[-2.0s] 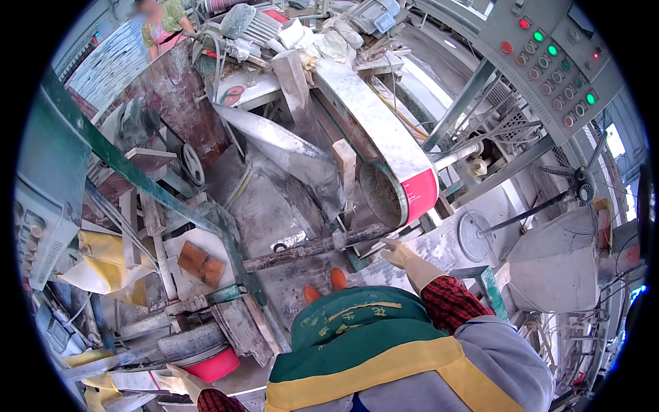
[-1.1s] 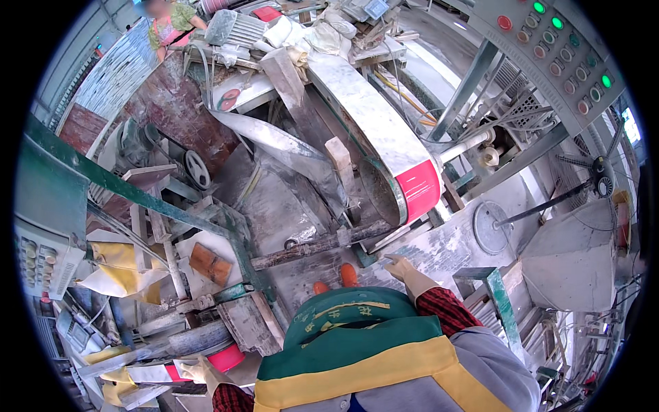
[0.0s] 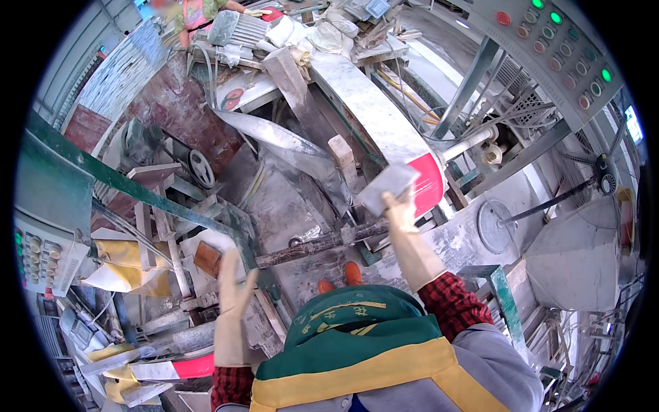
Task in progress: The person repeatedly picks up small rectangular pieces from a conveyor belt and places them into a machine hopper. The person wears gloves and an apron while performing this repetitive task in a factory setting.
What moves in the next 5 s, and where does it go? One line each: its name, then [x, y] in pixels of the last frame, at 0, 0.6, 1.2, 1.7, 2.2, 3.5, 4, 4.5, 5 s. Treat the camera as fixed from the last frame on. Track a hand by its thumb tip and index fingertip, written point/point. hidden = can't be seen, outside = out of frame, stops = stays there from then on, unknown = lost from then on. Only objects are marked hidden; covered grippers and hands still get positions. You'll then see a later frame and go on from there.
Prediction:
small grey marble tile: [387, 187] [417, 166] [418, 164] [423, 163] [409, 154] stops
small grey marble tile: hidden hidden hidden [159, 366] [159, 366] [164, 370] [189, 362] [236, 292] [394, 188]
left hand: [253, 274]/[239, 251] [207, 353]/[186, 353] [210, 351]/[188, 352] [214, 347]/[194, 349] [182, 350]/[165, 359] [182, 355]/[173, 364] [191, 351]/[180, 357] [250, 296]/[228, 286] [322, 255]/[315, 227]
right hand: [385, 196]/[405, 177] [417, 174]/[432, 167] [418, 173]/[433, 166] [414, 177]/[424, 170] [415, 181]/[430, 173] [391, 254]/[389, 240] [382, 260]/[380, 248] [333, 257]/[327, 245] [392, 198]/[412, 183]

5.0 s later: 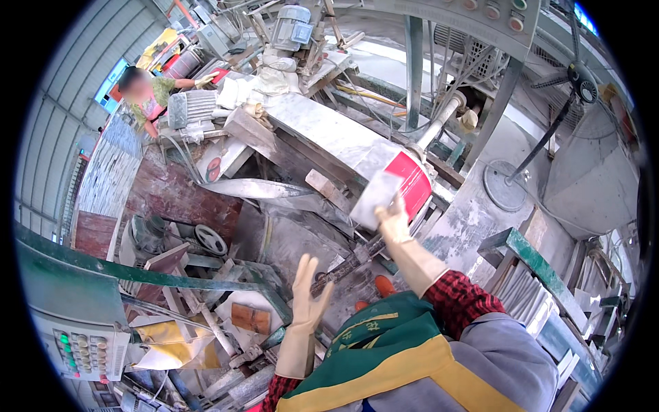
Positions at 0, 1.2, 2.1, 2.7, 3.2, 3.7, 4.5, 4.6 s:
small grey marble tile: [376, 200] [398, 170] [377, 165] [366, 169] stops
left hand: [329, 285]/[314, 263] [287, 326]/[278, 319] [254, 366]/[246, 362] [236, 407]/outside stops
right hand: [377, 210]/[392, 187] [390, 183]/[404, 165] [371, 192]/[371, 169] [389, 259]/[381, 248] [401, 271]/[398, 262] [399, 275]/[393, 266] [393, 283]/[388, 271] [394, 279]/[389, 268]

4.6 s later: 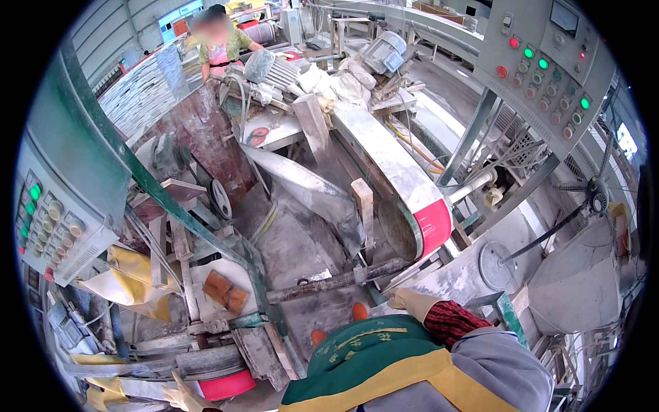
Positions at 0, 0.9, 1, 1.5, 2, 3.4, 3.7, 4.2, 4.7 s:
small grey marble tile: hidden [162, 390] [162, 390] [162, 390] [167, 390] [399, 232] [435, 203] [425, 196] [426, 186]
left hand: [178, 375]/[165, 386] [186, 374]/[171, 380] [186, 377]/[172, 383] [189, 377]/[173, 383] [191, 377]/[175, 381] [360, 286]/[357, 248] [282, 313]/[272, 295] [249, 345]/[242, 337] [198, 352]/[191, 346]
right hand: [387, 305]/[383, 294] [388, 307]/[384, 298] [387, 307]/[382, 298] [385, 308]/[381, 298] [381, 310]/[381, 300] [385, 242]/[396, 224] [423, 216]/[438, 207] [420, 209]/[438, 204] [421, 224]/[437, 214]

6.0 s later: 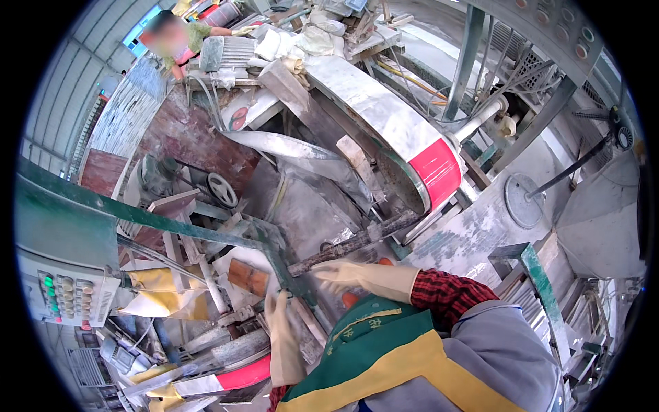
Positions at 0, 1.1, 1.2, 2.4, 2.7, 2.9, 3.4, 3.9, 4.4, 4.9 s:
small grey marble tile: [274, 289] [429, 153] [431, 152] [416, 145] stops
small grey marble tile: hidden hidden hidden [201, 388] [201, 388] [201, 388] [201, 388] [201, 388] [222, 383] [242, 367]
left hand: [282, 297]/[274, 292] [247, 328]/[246, 326] [245, 327]/[244, 326] [225, 366]/[215, 372] [226, 365]/[216, 371] [226, 364]/[217, 370] [229, 365]/[219, 371] [231, 363]/[221, 370] [229, 367]/[219, 379] [259, 359]/[238, 363]
right hand: [317, 274]/[313, 268] [423, 165]/[440, 150] [423, 165]/[440, 150] [426, 258]/[426, 242] [393, 253]/[389, 240] [397, 259]/[392, 248] [403, 265]/[399, 252] [403, 263]/[397, 251] [395, 266]/[391, 256] [395, 261]/[391, 248]

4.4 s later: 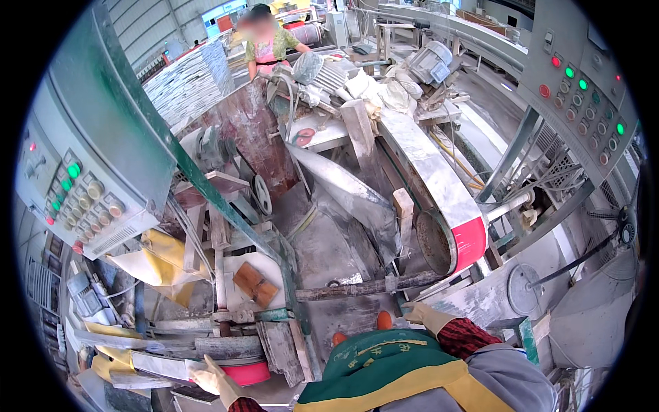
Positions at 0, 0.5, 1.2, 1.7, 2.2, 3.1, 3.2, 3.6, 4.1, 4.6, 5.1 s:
small grey marble tile: [201, 371] [229, 363] [446, 242] [470, 225] [469, 224] [461, 211] stops
small grey marble tile: hidden hidden hidden hidden hidden [184, 371] [184, 371] [184, 371] [196, 367] [183, 372] [164, 361]
left hand: [207, 359]/[190, 366] [241, 362]/[218, 359] [344, 300]/[334, 274] [255, 335]/[245, 326] [256, 333]/[245, 325] [223, 361]/[201, 364] [224, 362]/[202, 364] [198, 356]/[182, 367] [205, 359]/[188, 365] [204, 370]/[183, 373] [180, 362]/[167, 364]
right hand: [404, 317]/[402, 307] [405, 312]/[404, 301] [435, 253]/[452, 238] [462, 234]/[477, 230] [460, 233]/[479, 232] [465, 288]/[462, 291] [450, 294]/[450, 288] [410, 293]/[409, 278] [419, 310]/[418, 301] [426, 311]/[423, 301] [401, 292]/[399, 280]

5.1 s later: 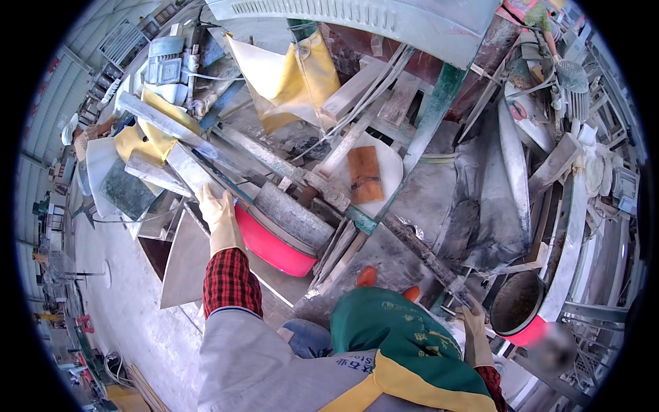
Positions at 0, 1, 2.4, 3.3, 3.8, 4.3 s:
small grey marble tile: [211, 190] [223, 194] [518, 363] outside hidden hidden
left hand: [225, 192]/[207, 185] [231, 194]/[209, 181] [498, 339]/[532, 324] [439, 250]/[447, 229] [428, 249]/[434, 228] [386, 241]/[386, 219]
right hand: [463, 307]/[469, 295] [447, 311]/[452, 301] [505, 338]/[509, 329] outside outside outside

